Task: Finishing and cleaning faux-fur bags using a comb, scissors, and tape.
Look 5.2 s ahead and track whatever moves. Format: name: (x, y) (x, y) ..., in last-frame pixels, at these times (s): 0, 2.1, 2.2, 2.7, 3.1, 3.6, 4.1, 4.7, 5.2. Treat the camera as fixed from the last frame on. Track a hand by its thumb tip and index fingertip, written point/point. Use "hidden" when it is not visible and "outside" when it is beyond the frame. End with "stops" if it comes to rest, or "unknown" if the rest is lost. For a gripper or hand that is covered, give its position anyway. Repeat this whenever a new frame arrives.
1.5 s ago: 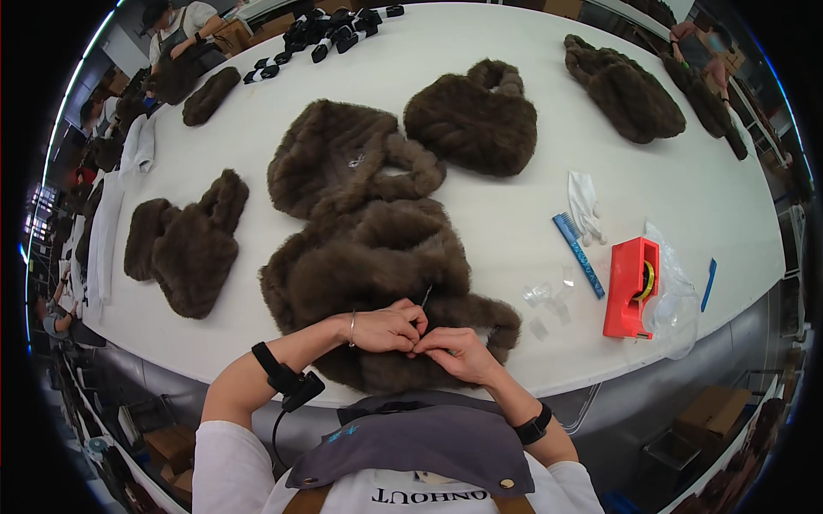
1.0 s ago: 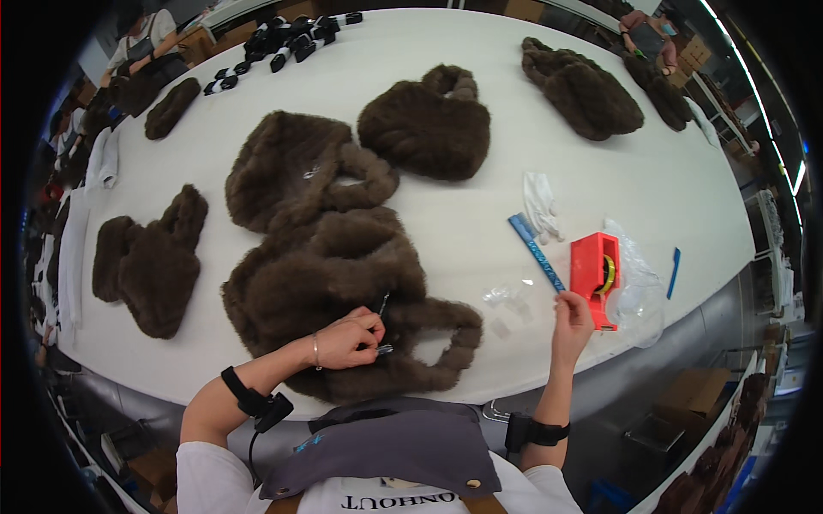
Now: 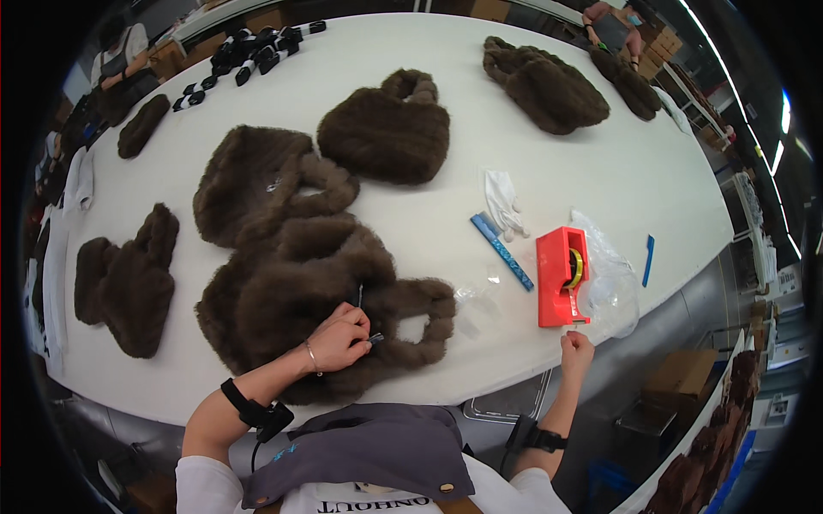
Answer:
brown faux-fur bag: (315, 315) (359, 316) (364, 319) (132, 273) (139, 268) stops
brown faux-fur bag: (273, 242) (273, 242) (273, 242) (273, 242) (273, 316) (285, 338) (280, 339) (293, 272) (326, 305)
left hand: (367, 349)/(360, 349) (300, 324)/(277, 295) (306, 333)/(290, 306) (128, 340)/(110, 329) (362, 307)/(341, 290) (281, 318)/(281, 313) (298, 340)/(297, 323) (355, 350)/(364, 323) (334, 338)/(337, 324)
right hand: (564, 334)/(565, 338) (400, 366)/(393, 338) (399, 372)/(390, 343) (377, 337)/(370, 321) (379, 330)/(375, 316) (358, 367)/(348, 351) (328, 331)/(324, 299) (331, 272)/(328, 247) (305, 348)/(295, 330)

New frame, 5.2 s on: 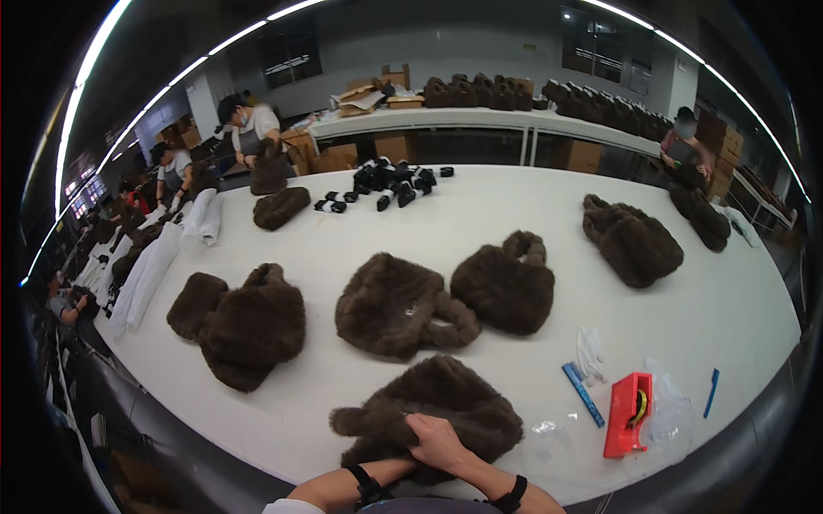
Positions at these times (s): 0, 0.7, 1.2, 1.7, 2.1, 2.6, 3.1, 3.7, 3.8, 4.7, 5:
brown faux-fur bag: (437, 414) (410, 413) (396, 425) (406, 422) (413, 428) stops
small clear plastic sleeve: hidden hidden (553, 448) (546, 452) (504, 454) (490, 460) (491, 460) (490, 458) (484, 458) (476, 459) (471, 465)
left hand: (424, 445)/(430, 435) (401, 419)/(393, 425) (446, 458)/(442, 456) (453, 445)/(458, 442) (470, 454)/(466, 452) (475, 460)/(471, 458) (475, 460)/(470, 459) (474, 462)/(470, 460) (474, 462)/(472, 459) (466, 463)/(463, 461) (463, 466)/(461, 463)
right hand: (411, 440)/(409, 424) (450, 408)/(454, 408) (546, 456)/(555, 454) (545, 454)/(553, 454) (508, 454)/(511, 454) (493, 462)/(495, 459) (495, 463)/(495, 460) (492, 462)/(495, 457) (483, 464)/(486, 456) (480, 460)/(482, 456) (478, 467)/(477, 465)

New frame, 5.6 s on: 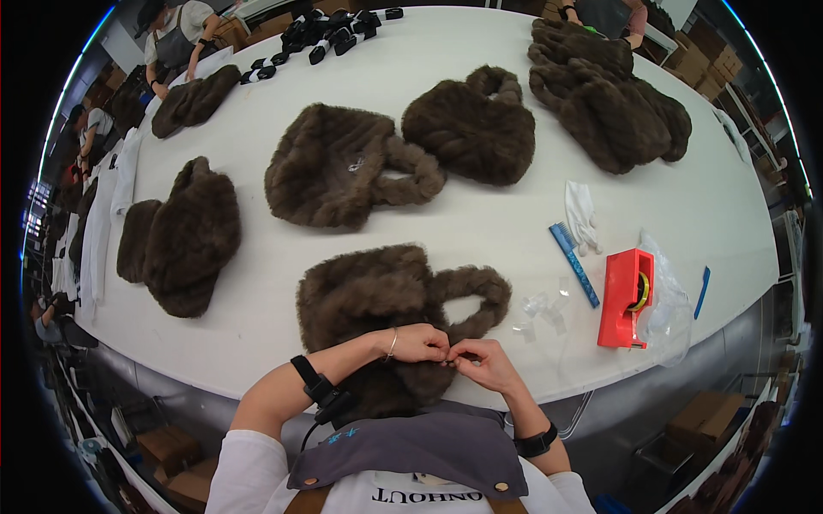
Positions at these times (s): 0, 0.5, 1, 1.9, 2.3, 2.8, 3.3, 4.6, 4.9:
brown faux-fur bag: (369, 321) (381, 319) (385, 323) (366, 321) (362, 321) (359, 322) (354, 321) (154, 247) (154, 247)
brown faux-fur bag with silver emblem: (329, 164) (329, 164) (329, 164) (329, 164) (329, 164) (329, 164) (329, 164) (324, 168) (364, 216)
piece of clear tape: hidden (632, 333) (631, 344) (457, 348) (456, 349) (457, 356) hidden hidden hidden
left hand: (442, 359)/(438, 362) (439, 358)/(434, 356) (438, 358)/(436, 354) (450, 356)/(446, 353) (447, 358)/(447, 356) (447, 362)/(443, 358) (429, 339)/(437, 329) (384, 208)/(387, 188) (413, 225)/(413, 232)
right hand: (457, 360)/(451, 359) (637, 339)/(641, 337) (631, 355)/(631, 357) (459, 353)/(464, 361) (459, 357)/(462, 353) (462, 347)/(456, 352) (456, 357)/(456, 351) (442, 351)/(440, 332) (442, 319)/(446, 288)

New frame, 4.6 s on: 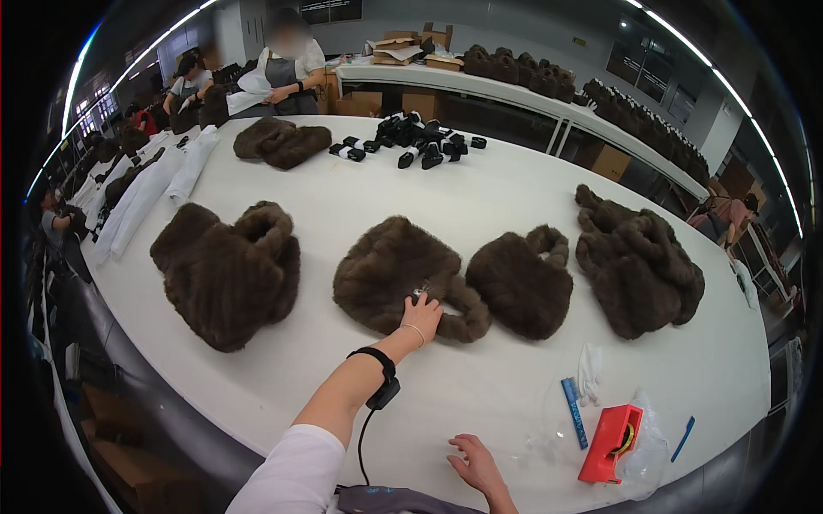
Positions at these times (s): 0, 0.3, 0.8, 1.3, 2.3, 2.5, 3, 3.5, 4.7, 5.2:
brown faux-fur bag with silver emblem: (395, 274) (425, 334) (423, 359) (403, 383) (420, 353) (415, 358) (405, 422) stops
small clear plastic sleeve: hidden hidden hidden hidden hidden hidden hidden (532, 458) (486, 454) (480, 456)
left hand: (435, 328)/(443, 312) (462, 353)/(460, 359) (397, 324)/(391, 349) (372, 417)/(366, 410) (425, 383)/(426, 371) (404, 383)/(405, 370) (432, 445)/(426, 440) (452, 447)/(445, 449) (460, 453)/(455, 453) (460, 456)/(455, 455)
right hand: (450, 460)/(452, 444) (466, 434)/(479, 412) (439, 445)/(442, 416) (422, 384)/(422, 366) (372, 367)/(373, 342) (421, 347)/(422, 329) (495, 437)/(496, 439) (525, 461)/(531, 461) (489, 458)/(491, 458) (487, 459)/(487, 456)

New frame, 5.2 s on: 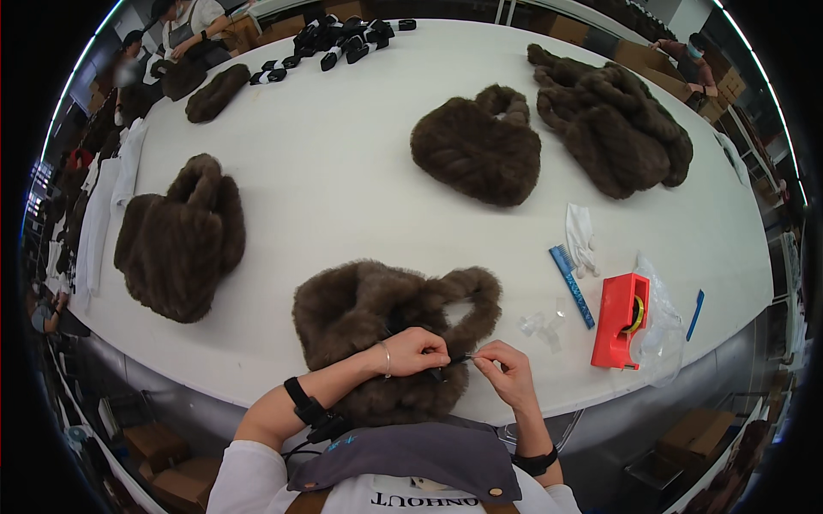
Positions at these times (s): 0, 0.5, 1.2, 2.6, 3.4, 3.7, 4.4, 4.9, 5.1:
brown faux-fur bag with silver emblem: (374, 337) (376, 337) (376, 336) (382, 334) (383, 337) (385, 337) (385, 337) (348, 332) (350, 335)
piece of clear tape: hidden hidden hidden (612, 376) (458, 353) (457, 363) hidden hidden hidden
small clear plastic sleeve: (468, 359) (453, 357) (448, 360) (443, 351) hidden hidden hidden hidden hidden
left hand: (446, 363)/(441, 362) (448, 363)/(444, 358) (442, 355)/(443, 360) (432, 356)/(429, 359) (445, 359)/(447, 365) (442, 362)/(445, 369) (440, 350)/(449, 362) (397, 345)/(398, 345) (405, 345)/(404, 343)
right hand: (476, 361)/(476, 357) (456, 360)/(457, 351) (457, 361)/(452, 361) (608, 377)/(606, 379) (461, 359)/(464, 363) (460, 346)/(457, 348) (462, 373)/(462, 369) (522, 430)/(519, 428) (509, 417)/(515, 420)

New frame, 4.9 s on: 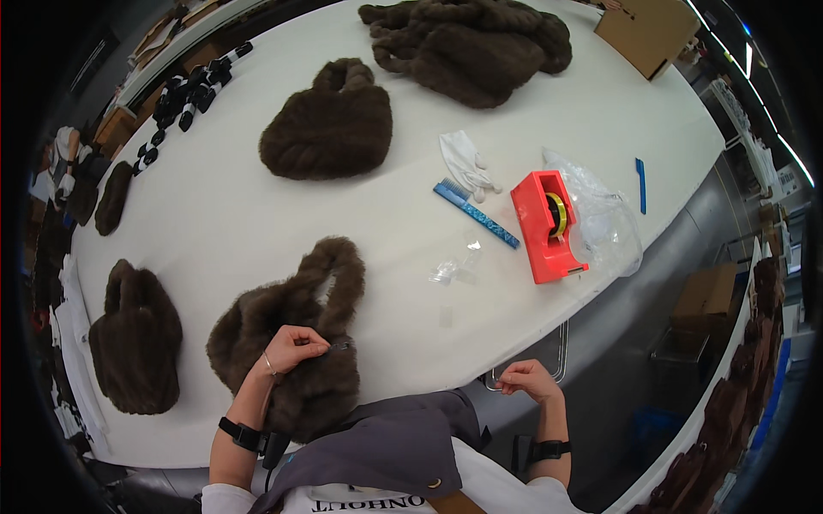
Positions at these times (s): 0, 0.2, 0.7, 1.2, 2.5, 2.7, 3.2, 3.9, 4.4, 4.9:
brown faux-fur bag with silver emblem: (283, 356) (290, 358) (299, 348) (177, 313) (87, 286) stops
dark brown faux-fur bag: (327, 131) (327, 131) (327, 131) (327, 131) (322, 134) (326, 152) (279, 282) (287, 277) (274, 310) (263, 344)
left hand: (325, 348)/(328, 348) (333, 345)/(333, 344) (241, 328)/(217, 316) (127, 342)/(125, 336) (344, 158)/(336, 134) (358, 186)/(349, 184) (368, 302)/(358, 280) (354, 274)/(350, 262) (213, 292)/(230, 302) (210, 378)/(190, 365)
right hand: (501, 377)/(499, 376) (495, 365)/(503, 365) (468, 346)/(472, 333) (460, 292)/(461, 278) (467, 375)/(469, 372) (461, 355)/(462, 354) (435, 333)/(440, 338) (425, 311)/(428, 313) (346, 315)/(353, 311) (273, 393)/(278, 379)

